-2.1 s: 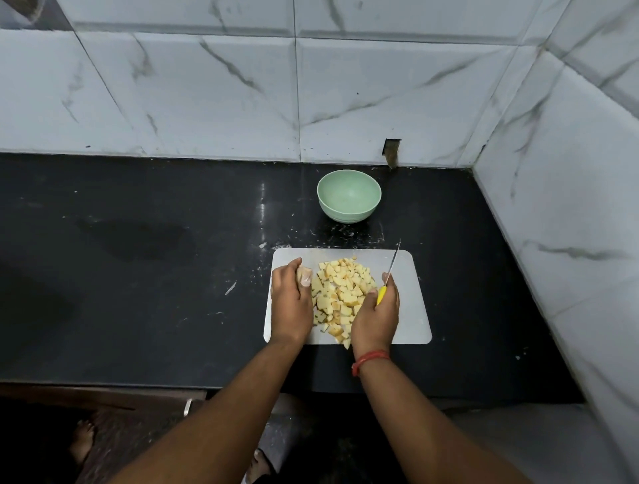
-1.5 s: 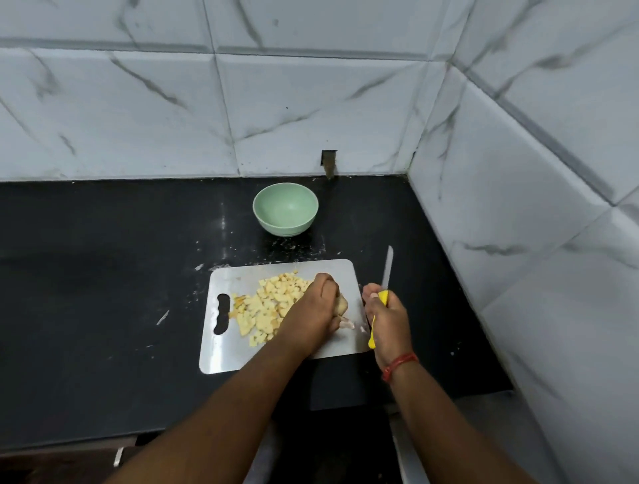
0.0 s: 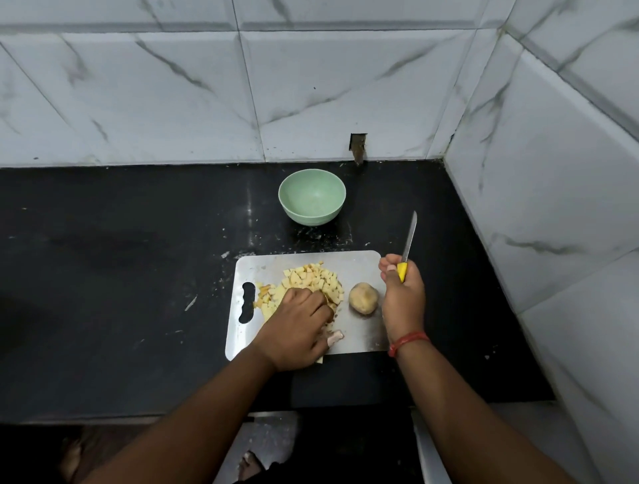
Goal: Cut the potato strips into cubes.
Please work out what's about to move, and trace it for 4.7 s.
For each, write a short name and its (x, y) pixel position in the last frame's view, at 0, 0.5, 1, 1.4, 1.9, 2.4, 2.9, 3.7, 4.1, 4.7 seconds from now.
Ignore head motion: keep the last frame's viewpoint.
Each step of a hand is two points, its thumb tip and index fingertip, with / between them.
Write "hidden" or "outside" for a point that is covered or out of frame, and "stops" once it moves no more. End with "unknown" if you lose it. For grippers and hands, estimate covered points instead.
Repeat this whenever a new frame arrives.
yellow-handled knife: (403, 262) (377, 263) (386, 274) (392, 280) (393, 276) (394, 275) (406, 268) (406, 277) (405, 281) (389, 271)
left hand: (338, 329)/(322, 319) (317, 358)/(311, 352) (332, 356)/(318, 352) (322, 355)/(316, 352) (324, 358)/(321, 353) (318, 359)/(323, 355) (306, 339)/(322, 320) (331, 290)/(338, 282) (355, 311)/(360, 293) (363, 309)/(367, 288)
right hand: (390, 266)/(384, 260) (363, 267)/(356, 262) (374, 279)/(365, 273) (377, 283)/(369, 278) (379, 281)/(370, 275) (380, 279)/(371, 273) (392, 272)/(384, 265) (393, 281)/(385, 274) (387, 284)/(382, 281) (377, 274)/(370, 270)

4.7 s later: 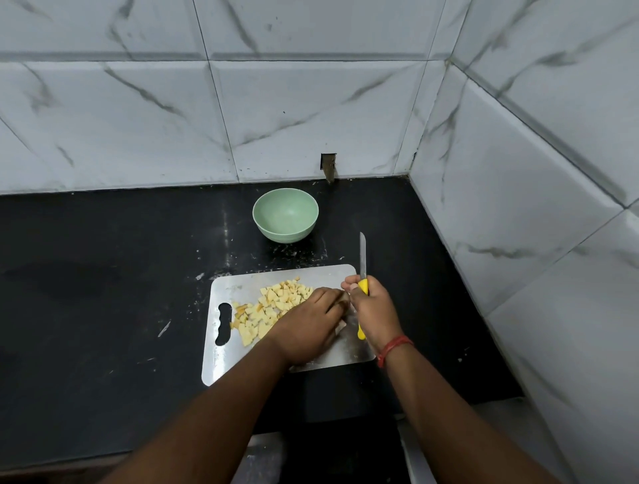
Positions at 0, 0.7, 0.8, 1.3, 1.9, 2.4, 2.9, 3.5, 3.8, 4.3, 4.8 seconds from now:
yellow-handled knife: (363, 282) (369, 287) (370, 287) (360, 297) (355, 310) (352, 313) (347, 307) (353, 327) (362, 335) (351, 311) (349, 313)
left hand: (341, 321)/(344, 301) (335, 321)/(336, 305) (337, 322)/(338, 305) (338, 323)/(339, 299) (337, 324)/(339, 306) (336, 325)/(339, 306) (334, 333)/(337, 306) (334, 327)/(338, 305) (334, 327)/(339, 305) (326, 325)/(336, 305) (328, 327)/(336, 305)
right hand: (352, 286)/(345, 283) (361, 295)/(352, 293) (365, 292)/(357, 294) (359, 306)/(357, 309) (357, 320)/(360, 323) (354, 325)/(358, 322) (346, 330)/(350, 319) (356, 348)/(357, 342) (365, 350)/(366, 351) (352, 324)/(355, 319) (351, 326)/(354, 319)

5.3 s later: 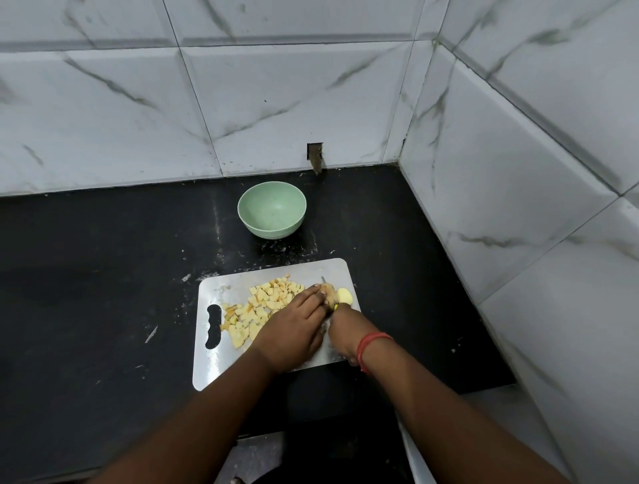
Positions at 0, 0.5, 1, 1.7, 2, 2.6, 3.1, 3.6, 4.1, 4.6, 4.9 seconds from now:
yellow-handled knife: (333, 303) (344, 328) (345, 326) (348, 318) (343, 313) (339, 313) (334, 307) (335, 314) (353, 341) (343, 308) (338, 309)
right hand: (338, 326)/(339, 316) (345, 342)/(347, 340) (349, 345)/(349, 342) (345, 328)/(351, 332) (341, 325)/(347, 326) (342, 330)/(343, 329) (335, 323)/(340, 312) (338, 331)/(341, 322) (361, 363)/(361, 358) (344, 324)/(349, 322) (342, 327)/(345, 318)

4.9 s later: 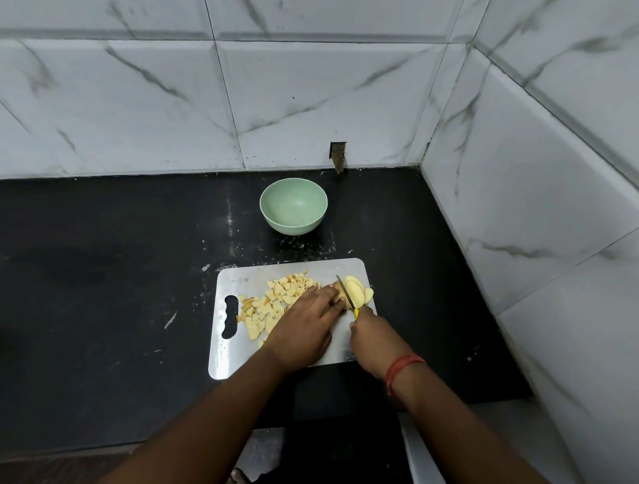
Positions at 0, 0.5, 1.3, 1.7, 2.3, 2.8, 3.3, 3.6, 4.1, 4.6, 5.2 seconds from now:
yellow-handled knife: (354, 308) (353, 308) (355, 307) (352, 305) (348, 301) (347, 299) (347, 305) (349, 310) (363, 337) (382, 340) (383, 334)
left hand: (328, 323)/(339, 300) (331, 318)/(339, 297) (339, 303)/(333, 288) (340, 300)/(332, 287) (337, 297)/(331, 290) (337, 299)/(330, 290) (337, 302)/(332, 292) (334, 303)/(330, 291) (333, 304)/(334, 285) (342, 305)/(339, 282) (330, 309)/(334, 286)
right hand: (358, 327)/(361, 318) (359, 328)/(363, 312) (358, 322)/(361, 317) (361, 323)/(365, 304) (353, 319)/(356, 306) (350, 317)/(353, 307) (347, 324)/(347, 315) (335, 336)/(339, 333) (370, 358)/(370, 349) (380, 352)/(387, 359) (380, 342)/(384, 351)

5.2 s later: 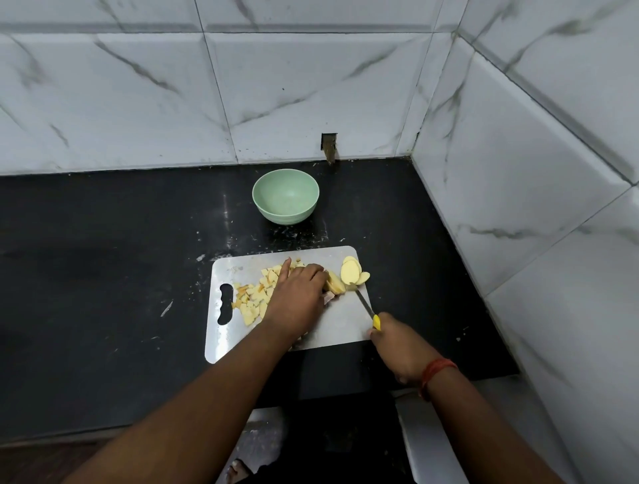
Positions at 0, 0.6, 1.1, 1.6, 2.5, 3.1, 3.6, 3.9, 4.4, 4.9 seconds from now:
yellow-handled knife: (373, 316) (366, 262) (359, 253) (359, 266) (365, 281) (363, 287) (373, 288) (370, 312) stops
potato: (329, 284) (336, 287) (340, 290) (350, 308) (357, 301) stops
left hand: (323, 295)/(326, 273) (333, 294)/(329, 276) (325, 297)/(325, 292) (335, 307)/(333, 305) (339, 325)/(343, 303) (340, 327)/(347, 306) (343, 325)/(352, 300) (342, 325)/(346, 301) (352, 326)/(355, 299) (351, 323)/(354, 298)
right hand: (370, 324)/(374, 332) (361, 274)/(364, 266) (356, 262)/(358, 258) (358, 275)/(354, 280) (365, 298)/(360, 291) (368, 312)/(351, 299) (370, 297)/(368, 297) (371, 321)/(374, 322) (366, 329)/(368, 322) (372, 331)/(372, 321)

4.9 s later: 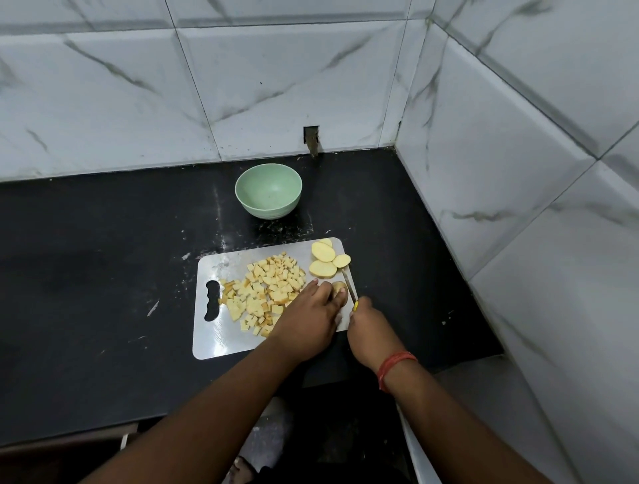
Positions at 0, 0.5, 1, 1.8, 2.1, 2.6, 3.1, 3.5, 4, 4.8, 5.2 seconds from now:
yellow-handled knife: (355, 301) (351, 300) (350, 304) (359, 314) (351, 304) (353, 302) (350, 303) (355, 321) (384, 296) (348, 258) (352, 267)
narrow potato slice: hidden hidden hidden (358, 284) (358, 284) (358, 284) (358, 284) (358, 284) (358, 284) (344, 272) (342, 271)
right hand: (358, 319)/(358, 310) (353, 323)/(357, 308) (348, 324)/(356, 308) (363, 336)/(370, 322) (353, 325)/(358, 315) (354, 323)/(356, 315) (347, 319)/(354, 309) (356, 340)/(356, 325) (377, 309)/(380, 312) (349, 269)/(343, 270) (342, 281)/(344, 284)

